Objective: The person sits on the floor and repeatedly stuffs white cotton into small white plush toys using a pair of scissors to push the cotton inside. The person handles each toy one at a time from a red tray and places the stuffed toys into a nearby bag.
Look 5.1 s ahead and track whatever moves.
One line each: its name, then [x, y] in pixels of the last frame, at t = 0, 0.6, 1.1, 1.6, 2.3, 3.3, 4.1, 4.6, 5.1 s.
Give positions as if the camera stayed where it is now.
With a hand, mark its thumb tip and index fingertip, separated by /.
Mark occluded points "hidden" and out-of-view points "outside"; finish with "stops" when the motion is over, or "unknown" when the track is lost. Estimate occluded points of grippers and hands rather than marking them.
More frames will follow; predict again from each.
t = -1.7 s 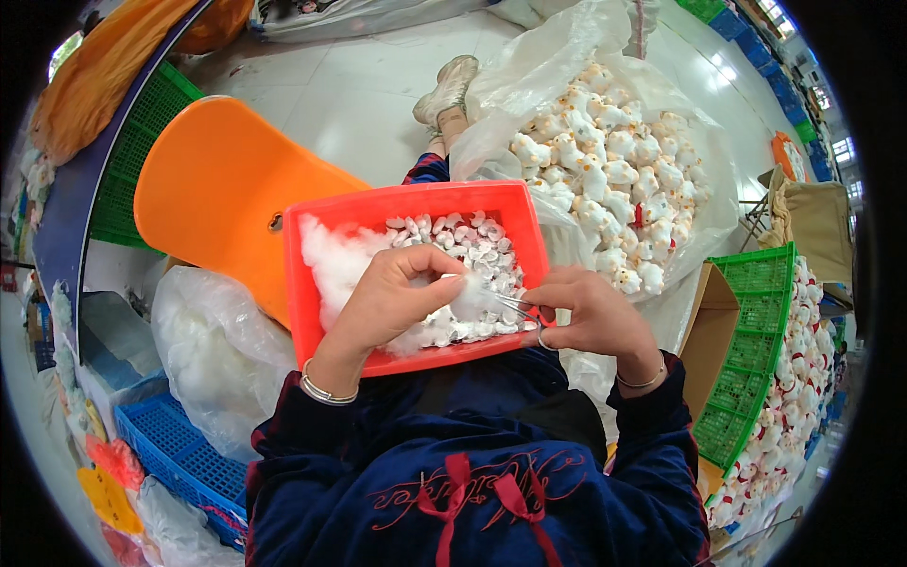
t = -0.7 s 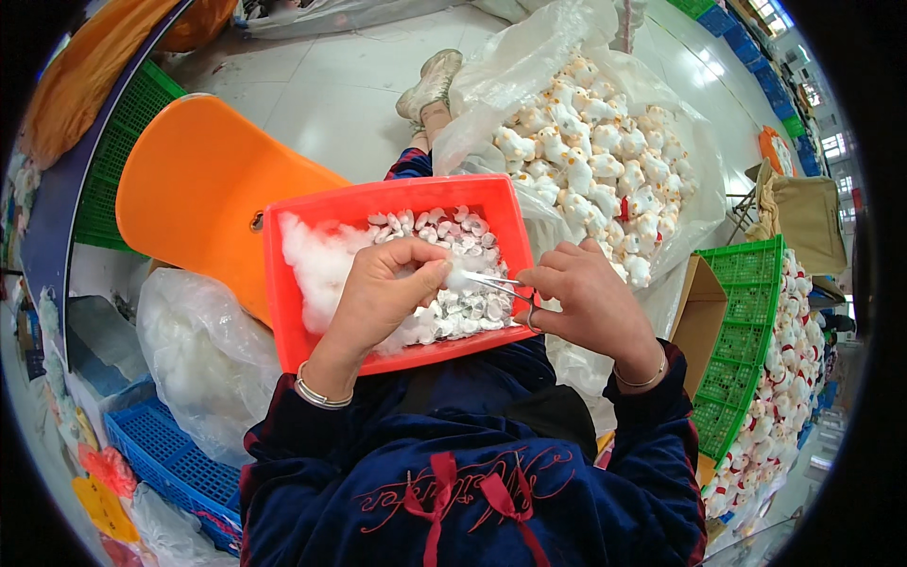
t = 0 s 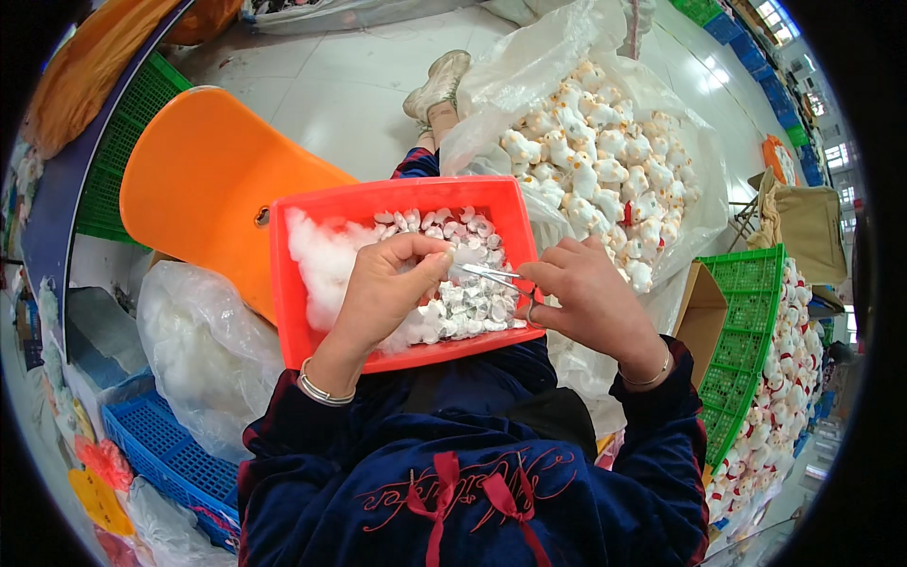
small white plush piece: [449, 257] [435, 256] [445, 257] [451, 264] [432, 246] [444, 268] [437, 255] [417, 242] [434, 240]
tuft of white cotton: [465, 264] [464, 254] [467, 259] [470, 270] [449, 245] [451, 271] [443, 256] hidden hidden
left hand: [445, 257]/[450, 256] [439, 263]/[447, 247] [437, 258]/[444, 251] [446, 267]/[449, 269] [431, 248]/[435, 241] [442, 267]/[445, 267] [432, 255]/[433, 248] [418, 244]/[420, 240] [427, 244]/[431, 236]
right hand: [533, 317]/[528, 280] [540, 318]/[534, 277] [538, 319]/[534, 283] [547, 328]/[538, 292] [542, 320]/[535, 262] [544, 312]/[529, 267] [533, 317]/[527, 276] [524, 329]/[516, 279] [508, 322]/[518, 300]

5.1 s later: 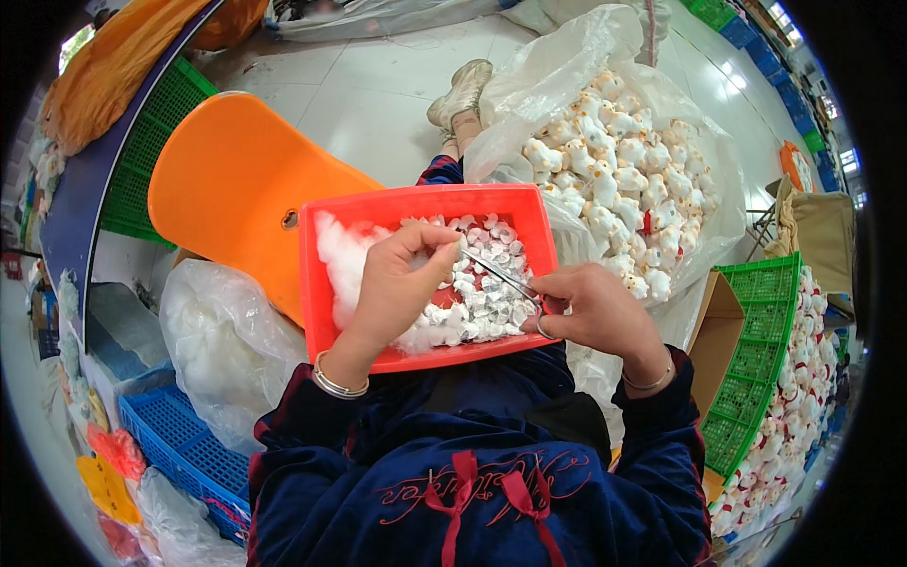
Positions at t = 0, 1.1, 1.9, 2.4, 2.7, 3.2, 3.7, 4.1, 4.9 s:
metal scissor-style forceps: [507, 279] [489, 258] [497, 250] [484, 261] [483, 271] [495, 271] [500, 275] [530, 246] [517, 223]
small white plush piece: [459, 245] [445, 225] [438, 219] [438, 219] [449, 225] [442, 236] [450, 240] [450, 236] [472, 257]
left hand: [452, 249]/[456, 241] [444, 237]/[446, 224] [438, 231]/[443, 222] [442, 231]/[444, 215] [455, 239]/[459, 230] [441, 236]/[448, 231] [450, 239]/[456, 238] [446, 235]/[454, 234] [465, 255]/[471, 244]
right hand: [528, 325]/[538, 305] [510, 311]/[520, 269] [504, 311]/[518, 276] [499, 315]/[507, 286] [490, 326]/[498, 308] [517, 320]/[525, 289] [522, 322]/[528, 293] [518, 292]/[526, 274] [485, 266]/[497, 253]

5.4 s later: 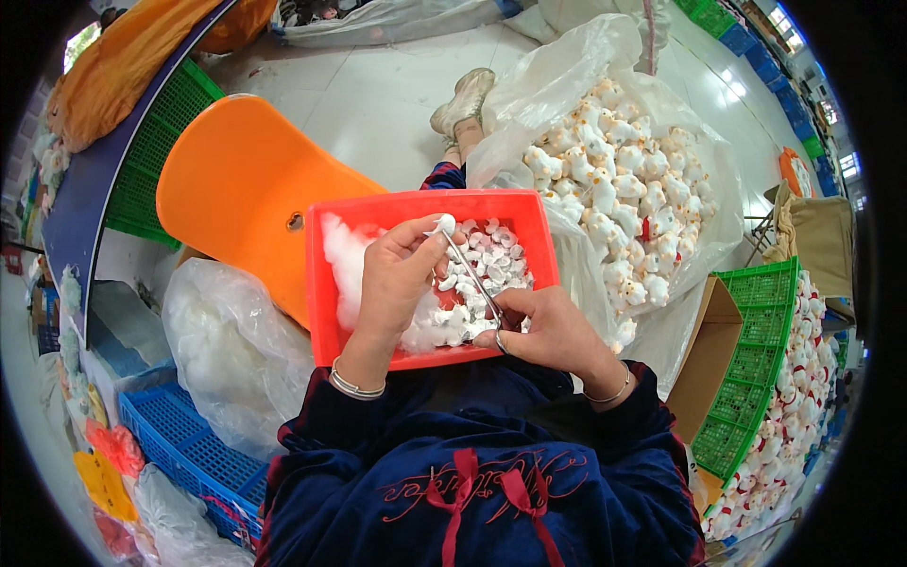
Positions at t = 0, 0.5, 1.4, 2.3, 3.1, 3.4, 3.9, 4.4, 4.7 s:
metal scissor-style forceps: [479, 283] [472, 281] [525, 272] hidden [518, 259] [515, 274] [512, 280] [513, 286] [508, 289]
small white plush piece: hidden hidden hidden hidden [450, 252] [455, 267] stops
left hand: [439, 235]/[448, 219] [437, 230]/[445, 215] [407, 257]/[408, 242] [382, 232]/[421, 232] [445, 262]/[451, 259] [451, 270]/[455, 277] [455, 271]/[460, 277] [456, 272]/[459, 272] [451, 267]/[455, 263]
right hand: [481, 339]/[500, 325] [469, 341]/[488, 330] [571, 295]/[565, 266] [547, 263]/[544, 252] [553, 307]/[544, 270] [563, 302]/[550, 271] [547, 316]/[542, 268] [548, 322]/[542, 291] [539, 332]/[537, 301]

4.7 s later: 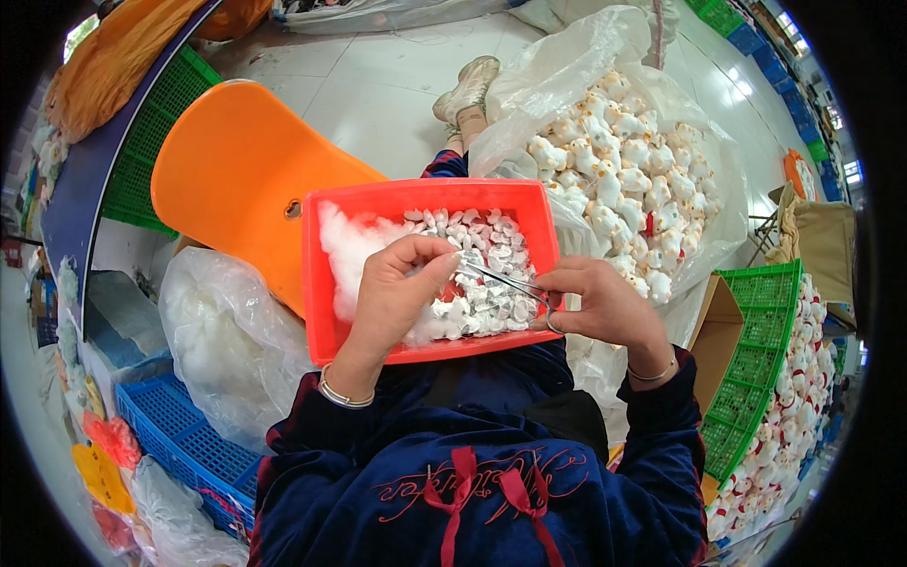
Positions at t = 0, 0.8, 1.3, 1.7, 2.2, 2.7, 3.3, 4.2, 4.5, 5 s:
metal scissor-style forceps: [510, 282] [505, 291] [506, 291] [514, 304] [536, 300] [549, 295] [547, 293] [533, 294] [532, 294] [520, 293]
small white plush piece: [462, 258] [461, 264] [462, 261] [469, 277] [493, 278] [490, 261] [485, 261] [484, 275] [479, 265] [472, 251]
left hand: [451, 258]/[455, 254] [454, 266]/[452, 263] [458, 259]/[453, 247] [469, 273]/[468, 282] [489, 289]/[495, 277] [417, 251]/[414, 238] [443, 252]/[440, 259] [481, 263]/[477, 273] [478, 263]/[476, 271] [465, 244]/[471, 251]
right hand: [541, 327]/[540, 295] [524, 349]/[527, 304] [527, 340]/[531, 309] [537, 349]/[542, 321] [556, 342]/[557, 313] [567, 344]/[573, 320] [571, 343]/[574, 317] [575, 325]/[570, 297] [576, 325]/[570, 297] [548, 341]/[551, 313]

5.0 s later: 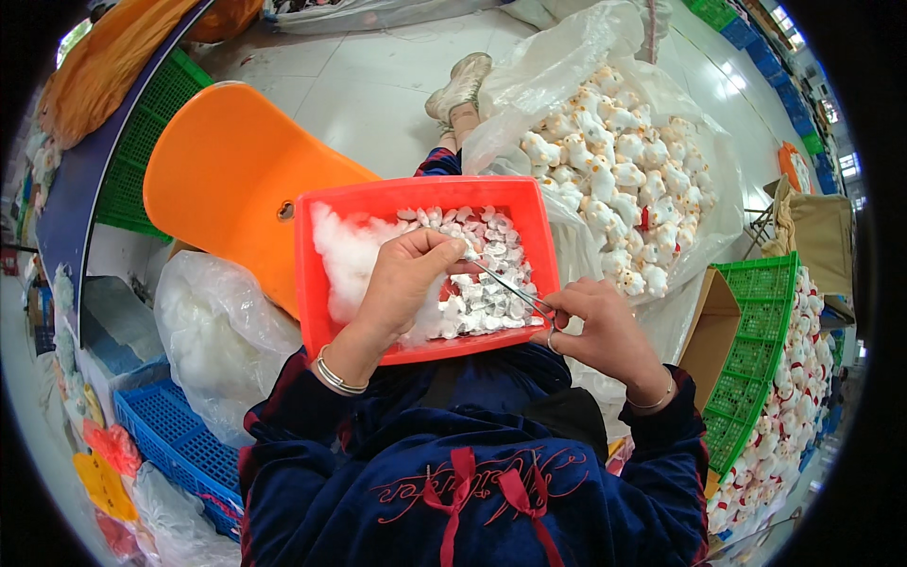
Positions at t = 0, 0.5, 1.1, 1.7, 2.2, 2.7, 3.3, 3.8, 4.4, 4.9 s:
metal scissor-style forceps: [516, 291] [512, 290] [509, 288] [504, 291] [506, 296] [519, 316] [540, 298] [512, 284] [528, 274] [522, 282]
small white plush piece: [466, 249] [469, 247] [469, 248] [467, 253] [467, 263] [470, 281] [486, 265] [465, 230] [450, 236] [462, 242]
left hand: [459, 242]/[466, 250] [459, 241]/[468, 246] [457, 245]/[469, 252] [453, 244]/[460, 244] [451, 260]/[454, 239] [465, 277]/[462, 278] [482, 272]/[483, 272] [453, 227]/[463, 231] [454, 241]/[458, 235] [463, 243]/[467, 243]
right hand: [545, 339]/[547, 311] [528, 338]/[534, 314] [518, 335]/[526, 312] [513, 355]/[524, 312] [516, 353]/[527, 323] [540, 367]/[547, 345] [556, 352]/[569, 332] [529, 346]/[536, 287] [555, 318]/[552, 290] [549, 318]/[547, 292]

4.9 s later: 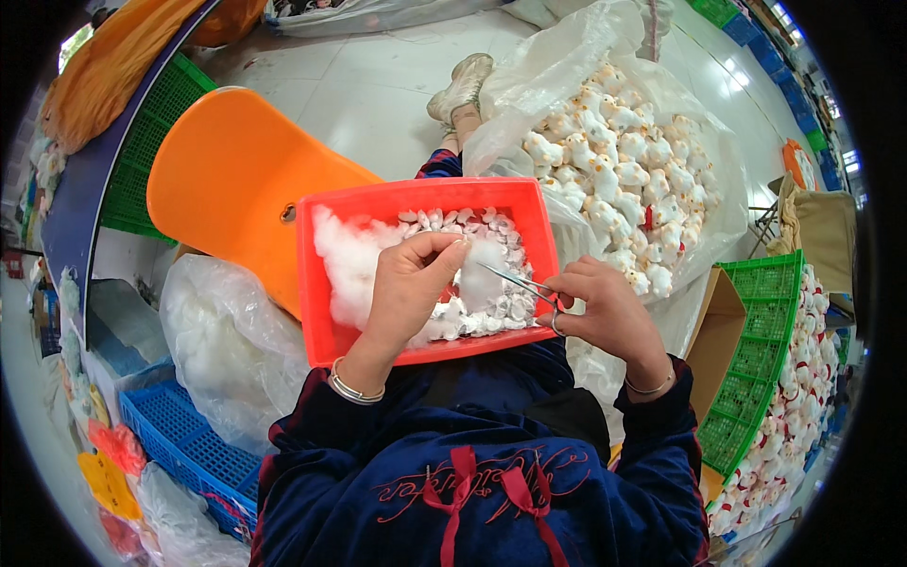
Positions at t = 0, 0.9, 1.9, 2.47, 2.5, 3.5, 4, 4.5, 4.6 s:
metal scissor-style forceps: [523, 283] [515, 275] [517, 266] [515, 265] [512, 264] [513, 272] [522, 263] [515, 272] [516, 267]
small white plush piece: [462, 244] [453, 251] [450, 243] [455, 246] [455, 246] [447, 248] [441, 250] [462, 258] [453, 253]
right hand: [550, 320]/[548, 294] [545, 325]/[543, 283] [557, 302]/[551, 263] [552, 306]/[551, 258] [553, 304]/[551, 259] [549, 317]/[545, 266] [562, 300]/[552, 257] [560, 305]/[547, 269] [558, 301]/[548, 257]

